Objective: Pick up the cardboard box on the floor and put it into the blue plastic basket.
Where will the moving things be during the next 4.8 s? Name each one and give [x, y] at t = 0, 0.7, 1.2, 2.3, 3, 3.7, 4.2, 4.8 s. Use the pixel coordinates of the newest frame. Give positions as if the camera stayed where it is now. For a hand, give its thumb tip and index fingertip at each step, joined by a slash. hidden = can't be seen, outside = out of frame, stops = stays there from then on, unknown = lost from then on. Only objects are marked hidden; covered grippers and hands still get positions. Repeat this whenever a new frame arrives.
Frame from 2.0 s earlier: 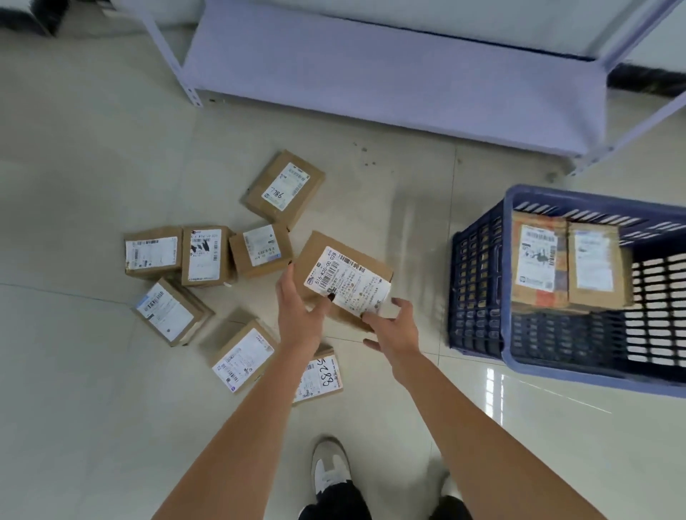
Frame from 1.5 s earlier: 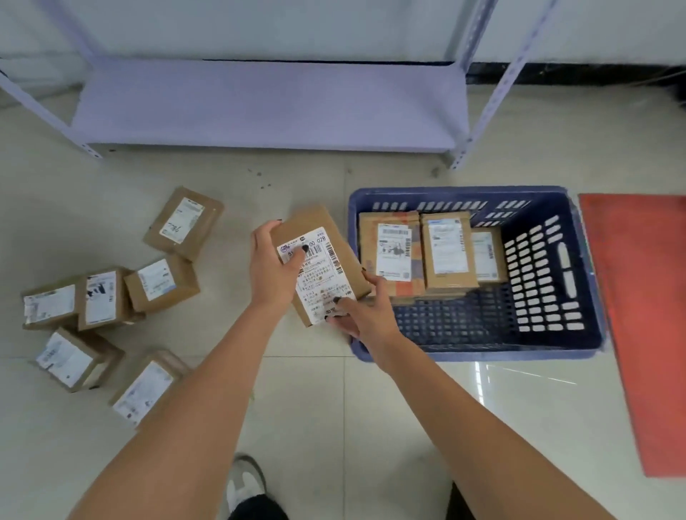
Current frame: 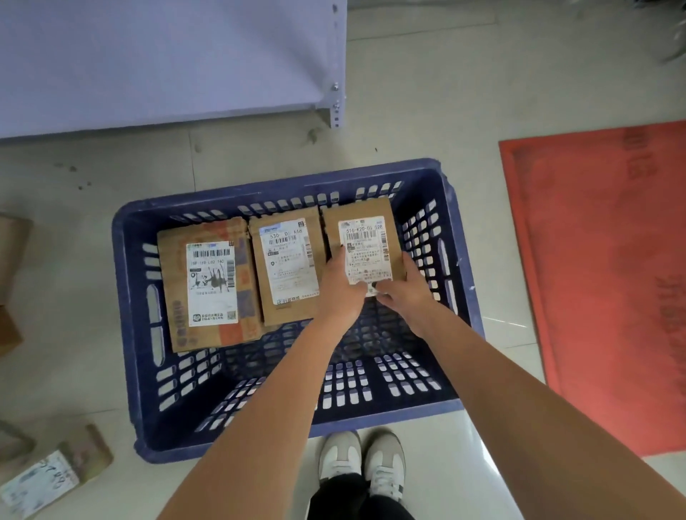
small cardboard box with wide white label: outside outside outside outside outside outside outside [352, 350]
left hand: [359, 281]/[353, 244] [339, 282]/[324, 248] [171, 343]/[170, 323] outside outside outside outside [300, 370]/[282, 326]
right hand: [374, 288]/[395, 254] [383, 287]/[415, 268] [331, 314]/[335, 283] outside outside outside outside [371, 391]/[402, 337]

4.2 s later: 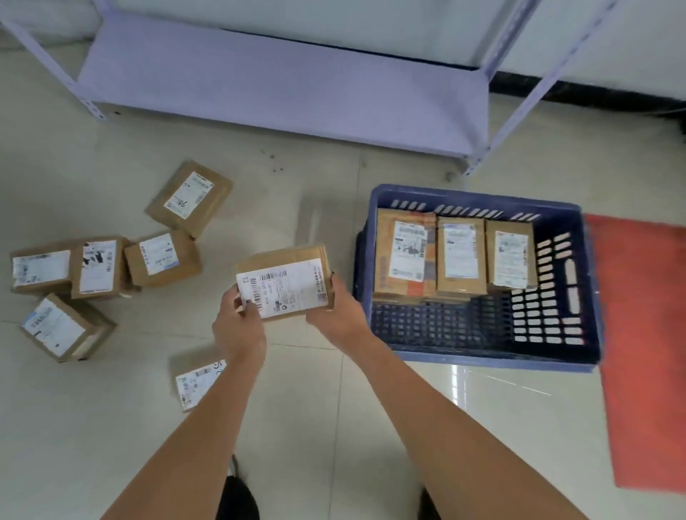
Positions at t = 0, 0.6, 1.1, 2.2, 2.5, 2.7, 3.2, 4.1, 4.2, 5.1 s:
small cardboard box with wide white label: [284, 284] [516, 294] [504, 323] [476, 315] [492, 313] stops
cardboard box marked 8825: [200, 383] [200, 383] [200, 383] [200, 383] [200, 383] [200, 383] [200, 383] [214, 382] [213, 381] [235, 274]
left hand: [246, 307]/[239, 286] [518, 298]/[502, 274] [520, 330]/[502, 309] [487, 313]/[478, 314] [493, 321]/[507, 320] [481, 312]/[476, 302] [308, 287]/[314, 270] [184, 394]/[188, 383] [187, 392]/[194, 381] [195, 286]/[201, 256]
right hand: [307, 309]/[316, 282] [566, 318]/[572, 298] [550, 340]/[559, 323] [523, 320]/[531, 307] [543, 321]/[543, 301] [530, 315]/[535, 288] [354, 283]/[358, 262] [218, 368]/[240, 357] [214, 371]/[223, 368] [249, 282]/[256, 252]

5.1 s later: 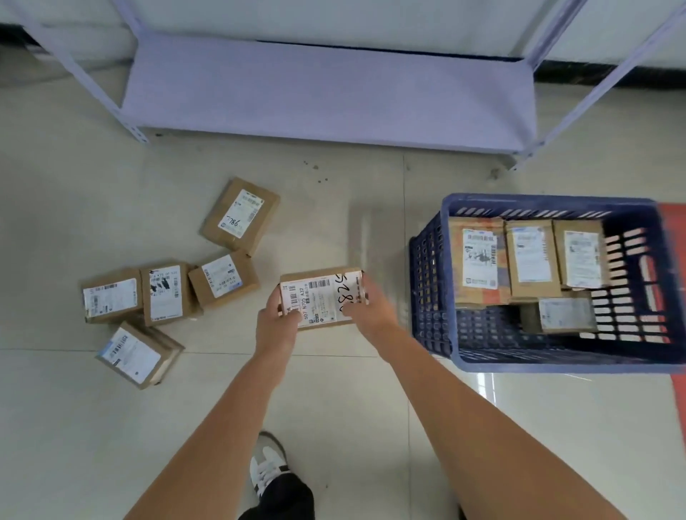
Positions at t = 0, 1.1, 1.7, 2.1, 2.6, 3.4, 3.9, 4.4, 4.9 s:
cardboard box marked 8825: [323, 298] [486, 332] [503, 331] [498, 325] [507, 322] [513, 322] stops
left hand: [295, 316]/[294, 284] [493, 339]/[480, 317] [505, 335]/[501, 321] [497, 329]/[492, 316] [499, 333]/[489, 333] [286, 291]/[278, 279] [141, 358]/[147, 345] [130, 354]/[132, 345] [86, 318]/[70, 314]
right hand: [349, 309]/[347, 277] [536, 344]/[532, 314] [537, 336]/[542, 316] [531, 327]/[534, 311] [540, 336]/[533, 330] [331, 279]/[329, 246] [168, 339]/[182, 305] [153, 344]/[171, 321] [128, 274]/[127, 257]

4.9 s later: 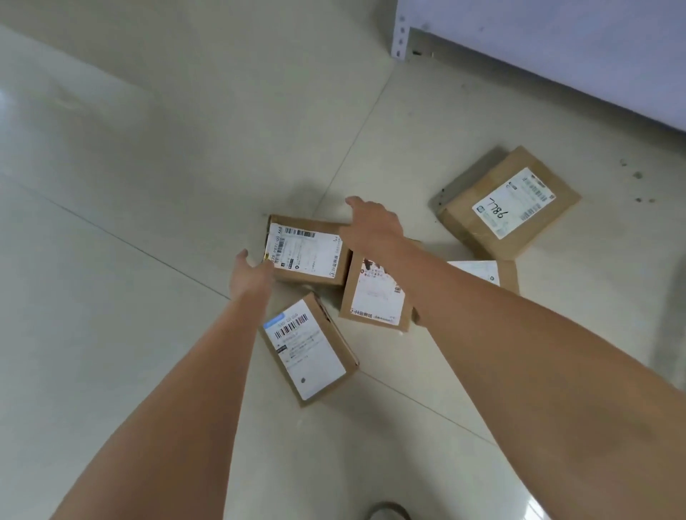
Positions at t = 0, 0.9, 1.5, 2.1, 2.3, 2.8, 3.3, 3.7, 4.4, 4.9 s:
worn cardboard box with barcode label and yellow mark: [308, 252] [589, 325] outside outside outside outside outside outside outside outside
left hand: [264, 264]/[243, 248] [567, 351]/[460, 330] outside outside outside outside outside outside outside outside
right hand: [353, 228]/[350, 202] outside unknown

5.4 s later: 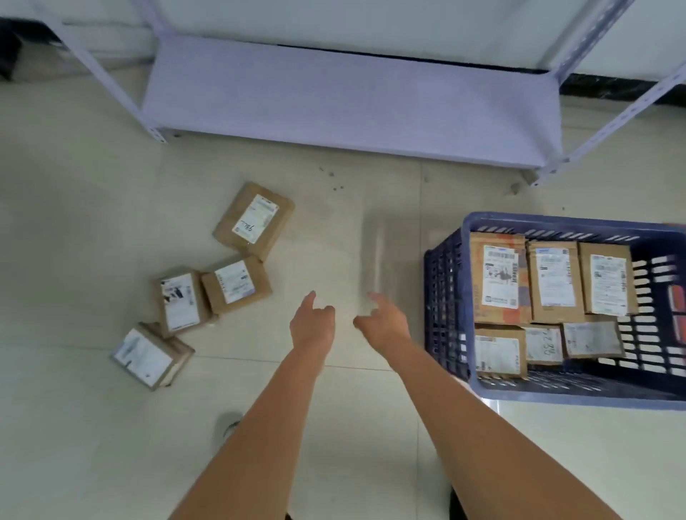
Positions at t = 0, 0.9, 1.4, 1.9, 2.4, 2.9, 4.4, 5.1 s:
cardboard box with short white and blue label: [236, 284] [236, 284] [236, 284] [240, 282] [245, 280] [337, 261] [555, 349] [558, 351]
left hand: [324, 309]/[312, 287] [145, 332]/[138, 321] [168, 310]/[152, 302] [210, 292]/[211, 285] [224, 297]/[218, 291] [310, 278]/[297, 252] [554, 359]/[531, 346] [559, 357]/[532, 333]
right hand: [357, 319]/[367, 291] [194, 319]/[212, 297] [246, 293]/[273, 274] [248, 292]/[269, 276] [251, 291]/[271, 277] [354, 281]/[370, 263] [587, 370]/[590, 357] [632, 379]/[627, 353]

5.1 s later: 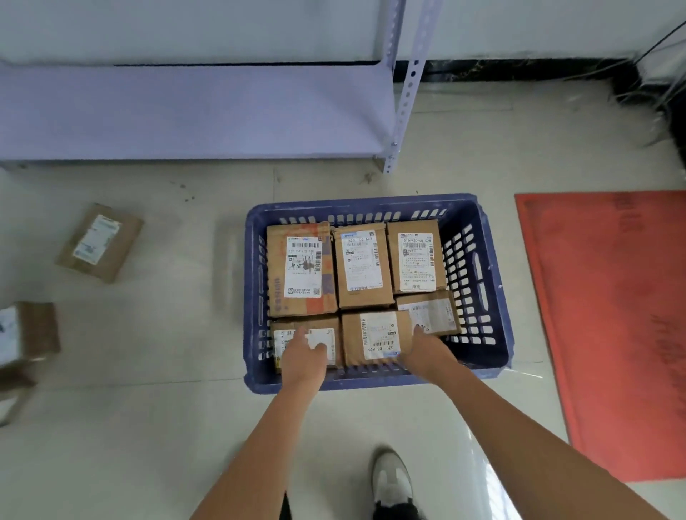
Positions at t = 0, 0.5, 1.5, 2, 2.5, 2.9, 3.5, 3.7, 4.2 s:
cardboard box with long blue-cornered label: [11, 400] [11, 400] [11, 400] outside [44, 367] [162, 295] [317, 264] [308, 334] [304, 354]
left hand: [318, 341]/[306, 320] [91, 366]/[96, 343] outside outside outside [103, 321]/[77, 290] [291, 280]/[278, 240] [285, 335]/[284, 300] [275, 356]/[282, 306]
right hand: [401, 354]/[413, 328] [118, 372]/[131, 334] outside/[4, 381] outside outside [98, 316]/[147, 294] [341, 282]/[357, 245] [343, 337]/[342, 328] [340, 360]/[347, 359]

